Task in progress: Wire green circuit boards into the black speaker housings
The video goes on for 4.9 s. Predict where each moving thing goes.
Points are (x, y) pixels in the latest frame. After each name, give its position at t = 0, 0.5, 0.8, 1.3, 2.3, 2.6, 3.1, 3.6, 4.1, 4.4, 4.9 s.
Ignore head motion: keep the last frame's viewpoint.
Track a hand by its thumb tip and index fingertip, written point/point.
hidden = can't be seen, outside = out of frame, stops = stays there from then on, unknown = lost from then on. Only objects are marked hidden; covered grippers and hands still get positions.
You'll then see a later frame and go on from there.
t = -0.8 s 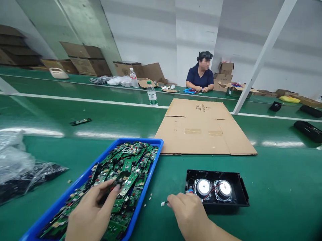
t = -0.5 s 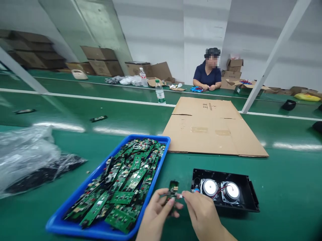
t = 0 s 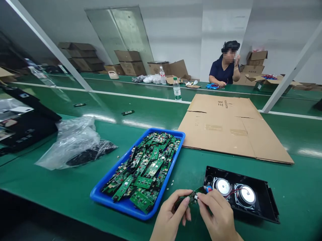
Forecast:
green circuit board: (190, 199) (189, 206) (189, 210) (188, 209) (187, 210) (187, 212) (205, 229) (224, 214) (229, 195) (229, 194) (233, 196)
red and black battery wire with white plug: (198, 196) (195, 201) (193, 202) hidden hidden hidden (216, 209) (225, 197) (223, 193) (222, 191) (220, 187)
left hand: (189, 197)/(193, 194) (190, 206)/(190, 196) (187, 199)/(194, 199) (191, 197)/(199, 193) (193, 199)/(199, 190) (194, 202)/(199, 189) (205, 236)/(206, 216) (225, 216)/(223, 202) (232, 197)/(229, 188) (232, 196)/(231, 188) (231, 200)/(239, 192)
right hand: (202, 199)/(196, 199) (199, 201)/(194, 205) (199, 204)/(191, 203) (197, 204)/(191, 205) (197, 205)/(190, 207) (196, 207)/(189, 208) (227, 195)/(220, 200) (250, 191)/(246, 198) (241, 195)/(238, 203) (242, 198)/(237, 204) (241, 194)/(234, 188)

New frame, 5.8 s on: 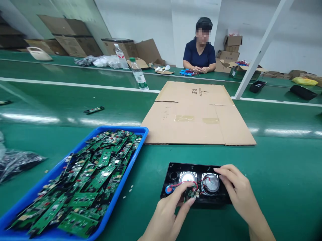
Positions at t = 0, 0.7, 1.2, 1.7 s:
right hand: (222, 176)/(212, 172) (206, 184)/(203, 192) (201, 188)/(198, 193) (202, 188)/(198, 193)

